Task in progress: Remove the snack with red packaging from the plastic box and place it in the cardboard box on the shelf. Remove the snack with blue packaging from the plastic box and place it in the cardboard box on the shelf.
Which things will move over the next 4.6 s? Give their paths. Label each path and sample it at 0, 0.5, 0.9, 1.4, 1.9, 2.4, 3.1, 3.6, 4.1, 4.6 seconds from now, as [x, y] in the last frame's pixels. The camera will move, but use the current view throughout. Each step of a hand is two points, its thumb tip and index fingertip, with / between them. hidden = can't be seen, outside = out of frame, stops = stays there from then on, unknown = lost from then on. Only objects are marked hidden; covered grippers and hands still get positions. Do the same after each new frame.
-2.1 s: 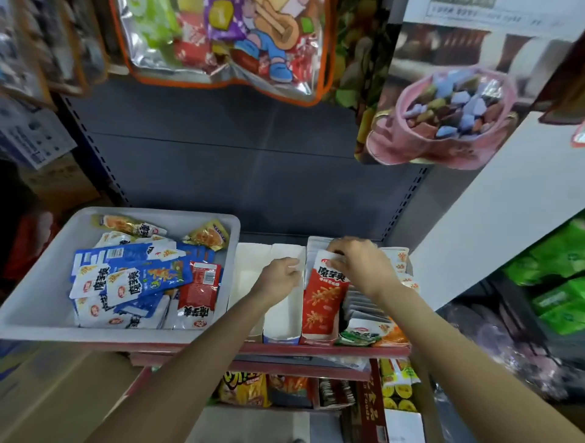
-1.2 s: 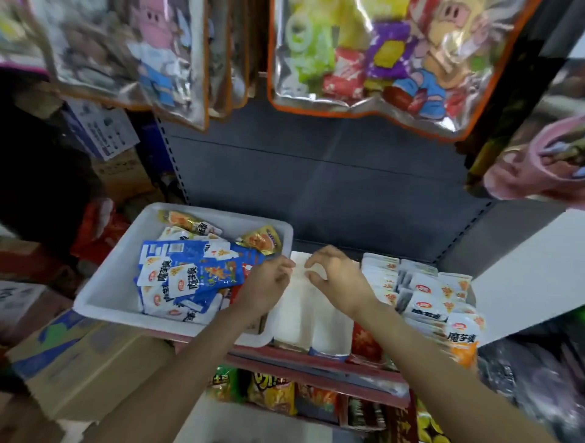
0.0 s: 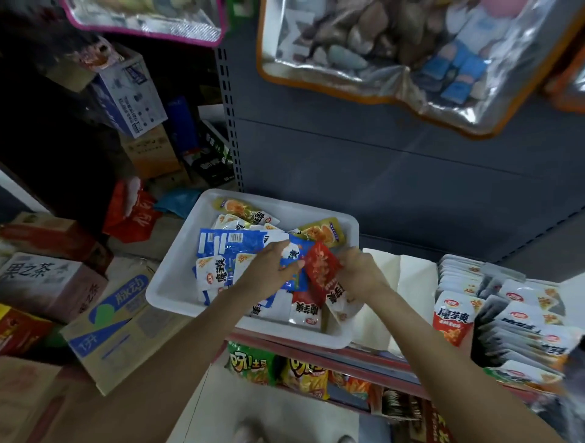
red snack packet: [327, 279] [400, 251] [485, 282] [456, 332] [460, 336] [453, 332] stops
red snack packet: [306, 306] [306, 306] [306, 306] [306, 306] [306, 306] [310, 272] [292, 264] [340, 255] [485, 288] [494, 326]
left hand: [302, 259]/[290, 237] [374, 245]/[370, 241] [420, 278]/[414, 270] [445, 297]/[436, 285] [432, 292]/[433, 284] [288, 279]/[284, 245] [266, 295]/[266, 245] [332, 249]/[328, 250] [450, 265]/[461, 280] [428, 289]/[434, 256]
right hand: [342, 263]/[334, 263] [428, 248]/[426, 240] [498, 260]/[517, 270] [471, 295]/[459, 282] [451, 290]/[447, 269] [311, 281]/[316, 269] [306, 269]/[309, 267] [355, 245]/[368, 224] [506, 288]/[500, 288] [506, 308]/[504, 307]

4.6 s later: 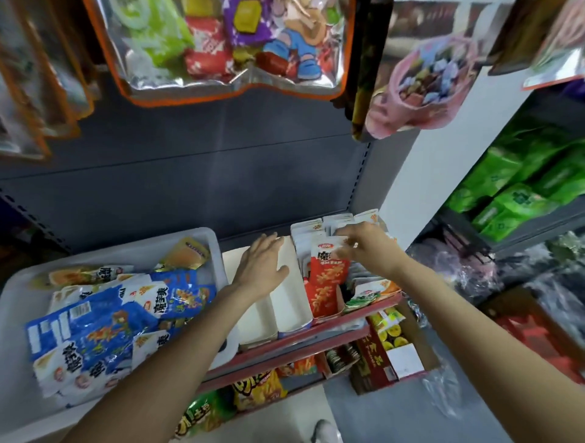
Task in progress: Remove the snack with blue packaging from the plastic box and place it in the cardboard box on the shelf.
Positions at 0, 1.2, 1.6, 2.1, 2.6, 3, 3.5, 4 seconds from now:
red snack packet: [327, 269] [308, 293] stops
blue snack packet: [169, 294] [174, 291] [169, 296] [184, 261] [275, 247] [280, 243] [275, 256] [272, 256]
left hand: [286, 261]/[282, 231] [175, 297]/[170, 275] [155, 318]/[149, 282] [167, 265]/[160, 252] [245, 266]/[245, 243] [248, 252]/[260, 236] [247, 251]/[257, 239] [251, 254]/[257, 240]
right hand: [334, 250]/[333, 250] [190, 300]/[193, 275] [178, 320]/[182, 276] [181, 272]/[180, 266] [280, 251]/[283, 205] [287, 242]/[292, 217] [284, 240]/[277, 234] [282, 232]/[277, 229]

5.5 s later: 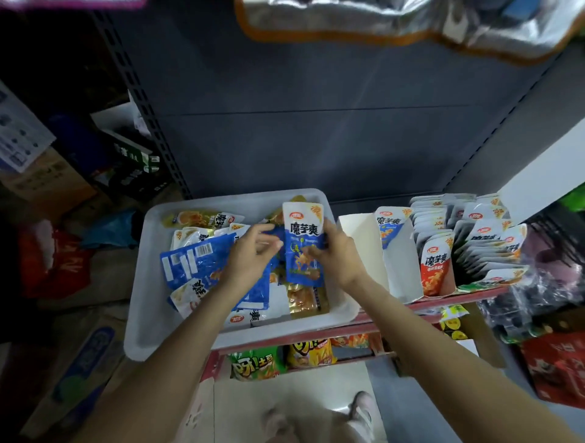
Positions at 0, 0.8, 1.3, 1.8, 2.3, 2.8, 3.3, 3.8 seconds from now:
blue snack packet: [303, 243] [396, 223] [387, 226] [385, 228] [390, 220] [391, 225] stops
blue snack packet: [236, 234] [236, 234] [236, 234] [236, 234] [236, 234] [260, 240] stops
left hand: [280, 241]/[276, 226] [360, 240]/[352, 207] [356, 240]/[351, 206] [354, 232]/[349, 207] [346, 238]/[346, 216] [281, 266]/[278, 234] [292, 255]/[294, 247] [290, 255]/[289, 245]
right hand: [306, 248]/[308, 227] [420, 196]/[418, 197] [417, 208]/[409, 208] [410, 222]/[400, 207] [389, 239]/[380, 218] [337, 252]/[347, 214] [334, 251]/[336, 228] [334, 249]/[336, 227]

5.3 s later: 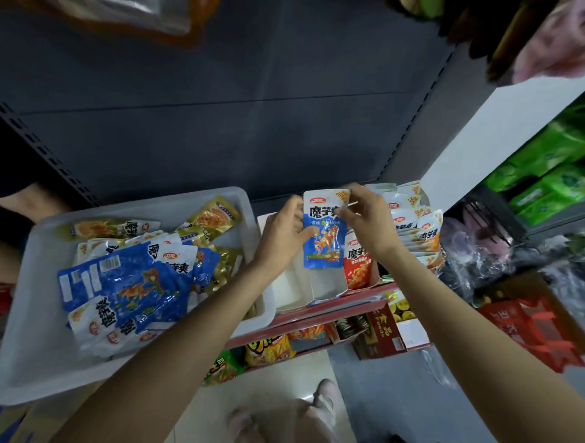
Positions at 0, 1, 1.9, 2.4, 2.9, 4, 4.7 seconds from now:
blue snack packet: [324, 228] [309, 227] [313, 237] [313, 237] [313, 237] [313, 237] hidden
blue snack packet: [189, 262] [189, 262] [180, 263] [225, 231] [277, 216] [334, 202] [311, 226]
left hand: [317, 227]/[308, 209] [272, 226]/[274, 203] [184, 266]/[190, 261] [223, 221]/[220, 220] [280, 237]/[279, 228] [281, 227]/[281, 200] [274, 222]/[274, 201]
right hand: [338, 204]/[336, 202] [325, 220]/[319, 205] [253, 252]/[256, 219] [255, 244]/[257, 222] [307, 230]/[298, 208] [345, 183]/[351, 193] [317, 225]/[305, 207]

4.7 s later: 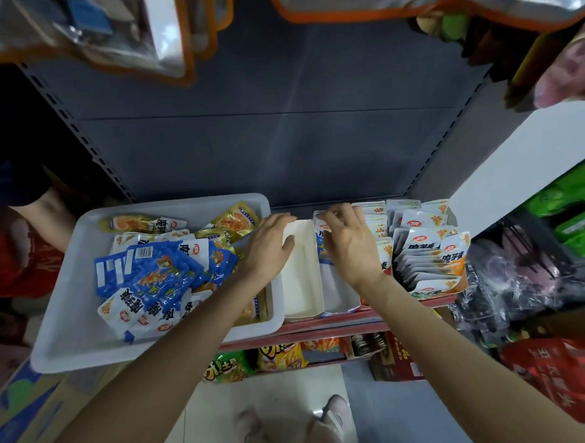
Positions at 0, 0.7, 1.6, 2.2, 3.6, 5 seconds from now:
blue snack packet: [209, 258] [205, 256] [250, 241] [339, 227] [329, 248] [329, 248]
left hand: [290, 230]/[292, 210] [233, 273]/[229, 241] [256, 209]/[247, 207] [315, 233]/[308, 225] [265, 237]/[267, 218] [249, 211]/[245, 213]
right hand: [333, 237]/[322, 218] [272, 265]/[277, 238] [277, 222]/[274, 221] [364, 214]/[372, 209] [308, 245]/[297, 224] [266, 262]/[278, 231]

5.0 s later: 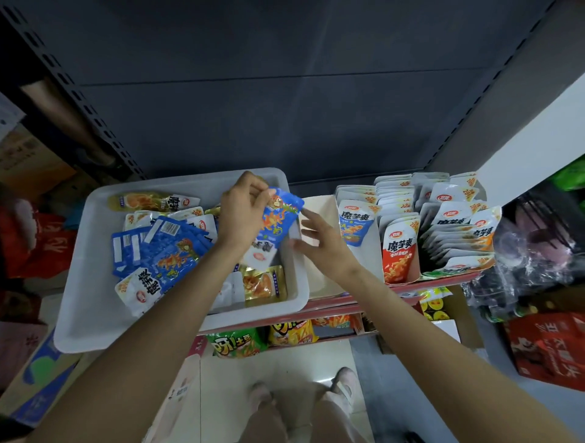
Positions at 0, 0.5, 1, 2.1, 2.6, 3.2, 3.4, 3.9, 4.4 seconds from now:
blue snack packet: [273, 228] [357, 210] [367, 217] [355, 224] stops
blue snack packet: hidden hidden hidden [206, 226] [210, 235] [237, 247] [236, 248] [247, 236] [306, 215]
left hand: [270, 186]/[265, 189] [311, 208]/[302, 200] [320, 214]/[324, 181] [238, 246]/[235, 216] [246, 241]/[230, 219] [243, 239]/[240, 217] [246, 245]/[246, 221] [256, 220]/[251, 221] [297, 201]/[283, 179]
right hand: [289, 239]/[299, 208] [361, 202]/[375, 192] [364, 192]/[358, 188] [287, 231]/[291, 186] [287, 231]/[296, 191] [286, 231]/[294, 191] [287, 231]/[295, 191] [286, 233]/[295, 193] [320, 216]/[321, 213]

